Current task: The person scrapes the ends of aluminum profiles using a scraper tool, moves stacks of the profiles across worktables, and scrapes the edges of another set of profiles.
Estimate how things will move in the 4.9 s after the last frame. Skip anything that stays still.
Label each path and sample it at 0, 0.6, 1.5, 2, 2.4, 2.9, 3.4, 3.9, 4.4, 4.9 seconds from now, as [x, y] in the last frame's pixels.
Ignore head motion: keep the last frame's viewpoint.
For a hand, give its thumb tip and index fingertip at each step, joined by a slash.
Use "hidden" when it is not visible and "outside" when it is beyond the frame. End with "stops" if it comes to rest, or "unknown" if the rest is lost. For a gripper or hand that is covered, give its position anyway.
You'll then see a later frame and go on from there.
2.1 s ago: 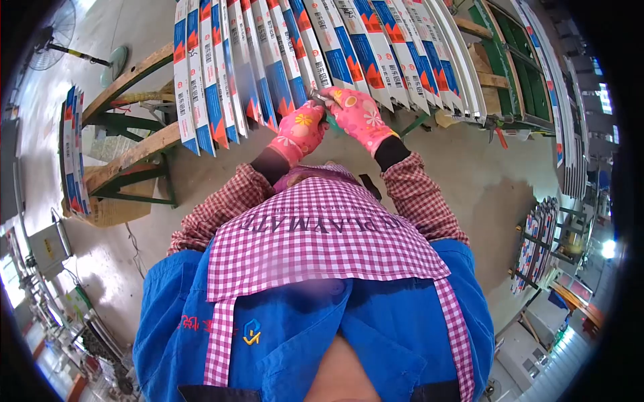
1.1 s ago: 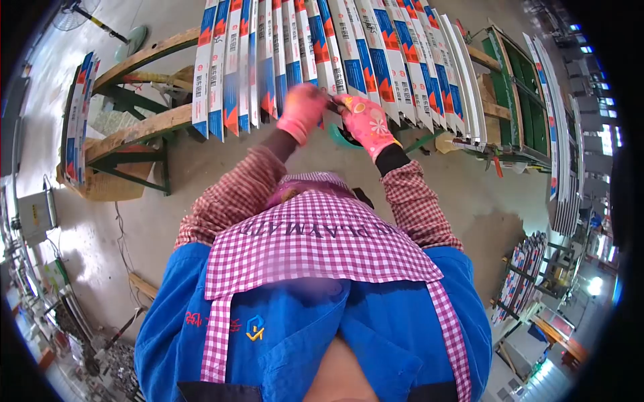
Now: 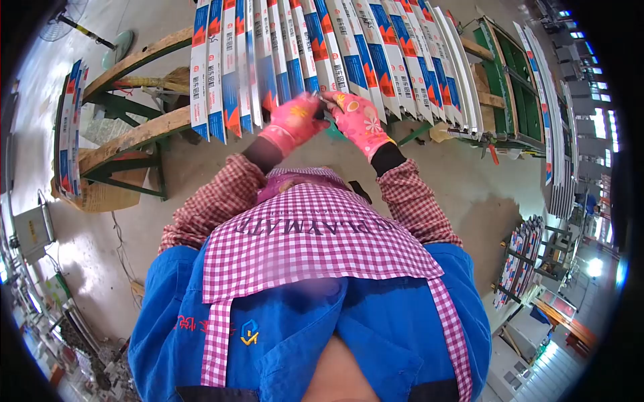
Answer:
flat metal scraper: [325, 99] [321, 93] [308, 97] [304, 93] [295, 98] [292, 101] [290, 99] [286, 98] [282, 121] [279, 108]
left hand: [321, 115]/[318, 106] [243, 49]/[249, 43] [298, 99]/[293, 93] [281, 79]/[283, 78] [269, 91]/[268, 80] [292, 129]/[291, 118] [283, 111]/[280, 103] [200, 48]/[201, 43] [258, 92]/[260, 84] [266, 89]/[261, 96]
right hand: [332, 107]/[326, 97] [334, 102]/[329, 90] [320, 105]/[314, 95] [314, 96]/[306, 88] [309, 104]/[302, 93] [307, 108]/[299, 97] [302, 104]/[295, 96] [298, 100]/[292, 92] [295, 126]/[291, 115] [289, 118]/[287, 105]

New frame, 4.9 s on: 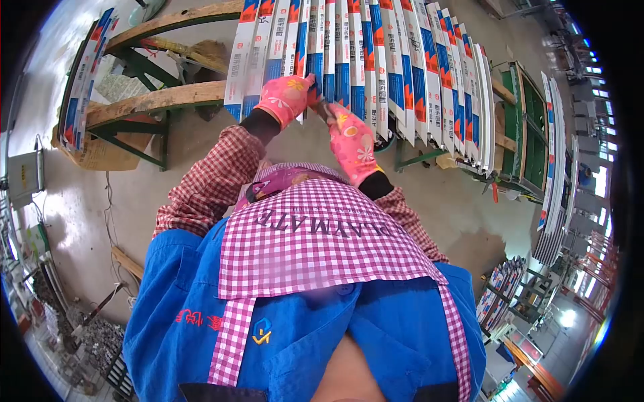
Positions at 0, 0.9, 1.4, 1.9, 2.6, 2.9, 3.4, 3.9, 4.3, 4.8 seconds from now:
flat metal scraper: [323, 109] [323, 81] [321, 93] [325, 130] [316, 96] [311, 95] [304, 133] [307, 110] [297, 93] [290, 116]
left hand: [313, 85]/[304, 91] [321, 101]/[321, 94] [225, 23]/[227, 18] [306, 92]/[306, 84] [312, 116]/[308, 105] [279, 45]/[280, 42] [277, 80]/[284, 68] [286, 105]/[287, 89] [302, 119]/[303, 111] [208, 42]/[208, 38]
right hand: [331, 120]/[332, 107] [332, 87]/[326, 79] [332, 101]/[329, 91] [339, 140]/[334, 126] [326, 102]/[323, 92] [322, 101]/[319, 92] [314, 141]/[312, 129] [316, 118]/[316, 106] [309, 101]/[305, 90] [302, 128]/[298, 116]

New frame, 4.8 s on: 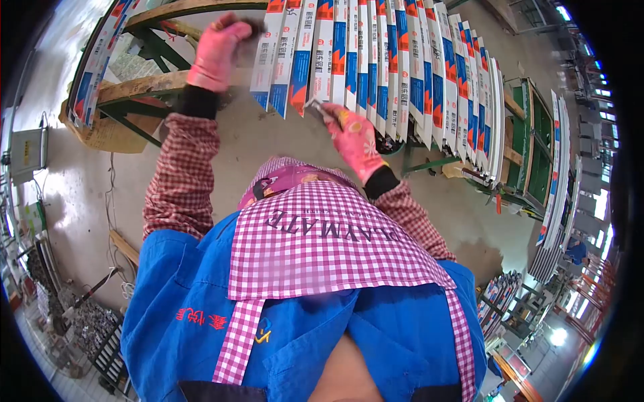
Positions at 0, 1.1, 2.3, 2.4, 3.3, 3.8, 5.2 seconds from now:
flat metal scraper: [317, 109] [308, 86] [291, 94] [287, 90] [275, 118] [271, 108] [407, 190]
left hand: [243, 25]/[243, 21] [310, 107]/[309, 105] [282, 108]/[282, 97] [288, 113]/[286, 102] [259, 70]/[267, 57] [259, 74]/[266, 57] [333, 150]/[333, 161]
right hand: [328, 121]/[325, 109] [319, 94]/[315, 83] [300, 101]/[299, 90] [294, 99]/[293, 89] [287, 126]/[284, 115] [283, 116]/[283, 105] [409, 201]/[410, 191]

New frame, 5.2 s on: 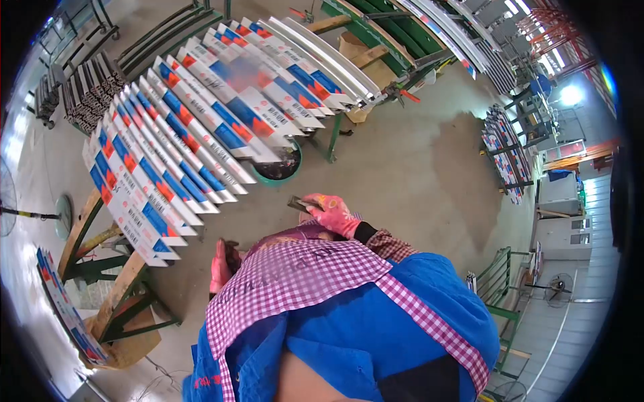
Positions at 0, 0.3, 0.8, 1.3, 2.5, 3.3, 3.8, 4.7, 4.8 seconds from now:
flat metal scraper: [301, 204] [351, 177] [367, 171] [360, 163] [246, 221] [163, 164] [157, 163] [126, 200] [107, 223]
large stack of aluminum profiles: [151, 173] [151, 173] [151, 173] [151, 173] [151, 173] [151, 173] [143, 178] [133, 210] [120, 219]
left hand: [225, 242]/[235, 245] [260, 199]/[261, 195] [283, 161]/[282, 158] [267, 183]/[265, 179] [259, 221]/[258, 211] [96, 225]/[97, 214] [139, 205]/[145, 203] [128, 219]/[136, 217] [115, 231]/[124, 228]
right hand: [310, 209]/[305, 200] [360, 181]/[354, 174] [376, 175]/[371, 168] [369, 169]/[365, 161] [261, 234]/[253, 234] [160, 176]/[159, 163] [151, 175]/[160, 161] [122, 213]/[122, 189] [105, 239]/[101, 210]

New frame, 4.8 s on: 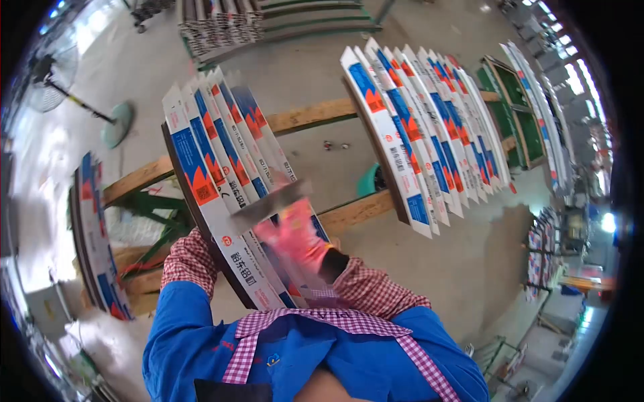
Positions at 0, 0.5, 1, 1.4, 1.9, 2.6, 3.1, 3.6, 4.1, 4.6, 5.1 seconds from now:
flat metal scraper: [272, 204] [211, 199] [286, 159] [361, 167] [448, 152] [436, 165] [361, 166] [388, 131] [420, 149] [492, 137] [484, 142]
large stack of aluminum profiles: [241, 186] [195, 224] [224, 201] [228, 207] [217, 194] stops
medium stack of aluminum profiles: [402, 136] [402, 136] [402, 136] [402, 136] [398, 138] [381, 144] [333, 154] [349, 168] [346, 153] stops
medium stack of aluminum profiles: [453, 126] [453, 126] [453, 126] [453, 126] [453, 126] [453, 126] [453, 126] [453, 126] [453, 126] [448, 129] [432, 131]
left hand: [213, 190]/[223, 191] [170, 203]/[186, 203] [151, 221]/[157, 218] [174, 153]/[176, 144] [357, 134]/[363, 140] [366, 147]/[373, 155] [316, 150]/[333, 159] [313, 166]/[312, 155] [314, 172]/[304, 161] [424, 115]/[418, 115] [400, 126]/[406, 132]
right hand: [255, 223]/[269, 182] [200, 234]/[204, 208] [276, 169]/[270, 178] [353, 188]/[359, 169] [440, 157]/[449, 139] [425, 171]/[435, 145] [357, 189]/[360, 156] [393, 137]/[373, 140] [411, 164]/[415, 150] [485, 140]/[486, 142] [481, 148]/[481, 138]

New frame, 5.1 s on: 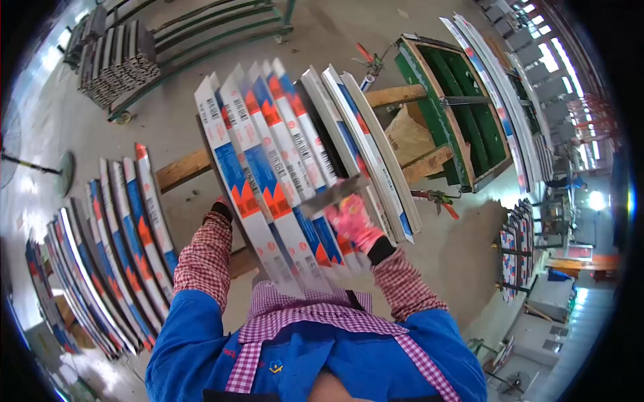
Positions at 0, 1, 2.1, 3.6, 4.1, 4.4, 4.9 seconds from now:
flat metal scraper: [333, 195] [276, 211] [325, 204] [423, 196] [413, 180] [407, 178] [496, 187]
medium stack of aluminum profiles: [277, 176] [217, 217] [247, 211] [274, 201] stops
small stack of aluminum profiles: [364, 151] [364, 151] [364, 151] [397, 151] [391, 162] [385, 165] [426, 183]
left hand: [236, 178]/[250, 180] [186, 194]/[202, 194] [232, 186]/[206, 167] [377, 152]/[361, 159] [393, 161]/[373, 153] [381, 166]/[350, 147] [443, 157]/[430, 136]
right hand: [322, 208]/[328, 189] [264, 235]/[255, 216] [308, 220]/[310, 199] [417, 211]/[417, 189] [406, 195]/[401, 185] [404, 190]/[399, 183] [490, 194]/[491, 196]

